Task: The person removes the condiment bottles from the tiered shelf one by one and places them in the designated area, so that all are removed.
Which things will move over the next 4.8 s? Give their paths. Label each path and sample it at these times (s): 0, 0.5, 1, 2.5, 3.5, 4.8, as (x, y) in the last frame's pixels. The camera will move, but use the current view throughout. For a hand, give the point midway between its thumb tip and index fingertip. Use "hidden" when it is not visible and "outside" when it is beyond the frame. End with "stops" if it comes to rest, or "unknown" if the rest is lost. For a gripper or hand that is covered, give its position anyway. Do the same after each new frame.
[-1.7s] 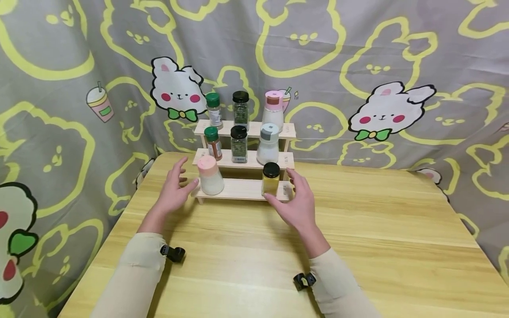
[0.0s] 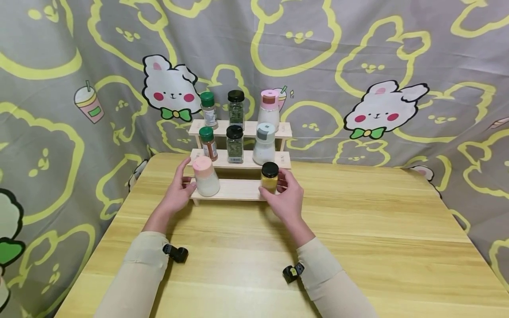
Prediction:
black-capped yellow spice jar: (270, 178) (274, 179) (283, 179) (311, 166) stops
right hand: (267, 179) (272, 180) (281, 181) (309, 168) (313, 163) (313, 164)

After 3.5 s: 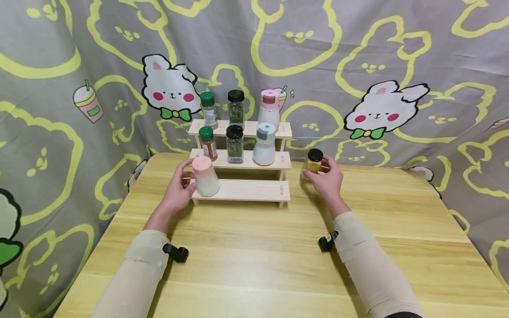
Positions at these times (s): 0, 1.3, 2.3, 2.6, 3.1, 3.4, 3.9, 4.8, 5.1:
right hand: (313, 163) (313, 164) (318, 165) (319, 164) (321, 168) (320, 171) (312, 175) (286, 181) (276, 182)

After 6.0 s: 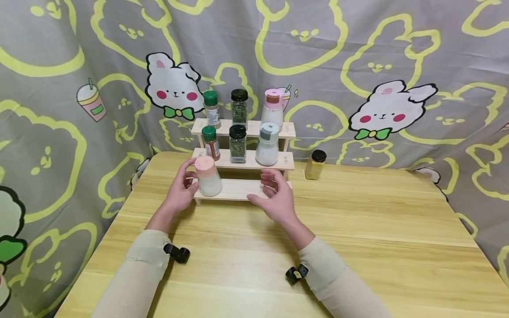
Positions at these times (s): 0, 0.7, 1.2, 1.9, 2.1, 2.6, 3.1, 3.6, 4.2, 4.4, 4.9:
peach-capped glass shaker: (208, 176) (208, 176) (208, 176) (208, 176) (207, 175) (208, 175) (208, 174) (207, 175) (206, 177) (208, 177) (221, 184)
right hand: (255, 184) (234, 180) (223, 177) (211, 175) (209, 176) (206, 175) (205, 176) (205, 177) (205, 178) (206, 179) (219, 187)

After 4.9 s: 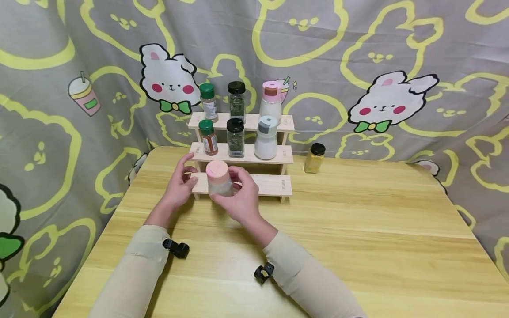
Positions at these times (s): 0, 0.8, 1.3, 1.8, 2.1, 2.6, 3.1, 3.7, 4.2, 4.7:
peach-capped glass shaker: (220, 179) (239, 180) (258, 179) (277, 177) (290, 177) (310, 177) (325, 180) (336, 175) (340, 171) (340, 165)
right hand: (217, 182) (238, 184) (257, 182) (277, 179) (291, 180) (310, 180) (326, 182) (337, 176) (341, 171) (342, 165)

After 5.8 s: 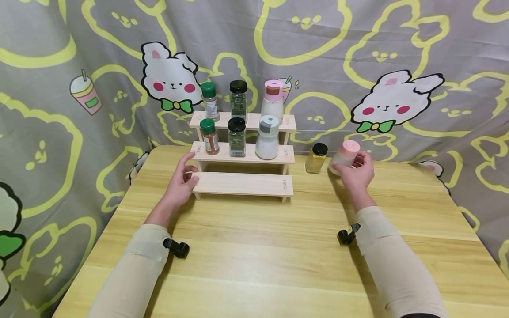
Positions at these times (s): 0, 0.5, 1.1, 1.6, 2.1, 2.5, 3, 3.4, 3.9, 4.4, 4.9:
right hand: (346, 158) (347, 159) (347, 161) (347, 161) (349, 161) (351, 165) (352, 169) (349, 170) (340, 169) (327, 165) (315, 159)

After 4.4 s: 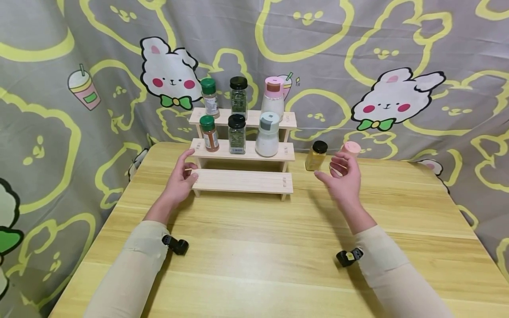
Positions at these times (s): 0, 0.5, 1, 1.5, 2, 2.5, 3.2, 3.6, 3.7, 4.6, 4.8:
blue-gray-capped salt dispenser: (268, 134) (268, 134) (268, 134) (268, 134) (268, 134) (268, 134) (268, 134) (268, 134) (268, 135) (278, 138) (282, 139)
right hand: (327, 163) (315, 157) (302, 150) (288, 141) (277, 136) (270, 136) (268, 135) (268, 135) (269, 135) (278, 139) (283, 140)

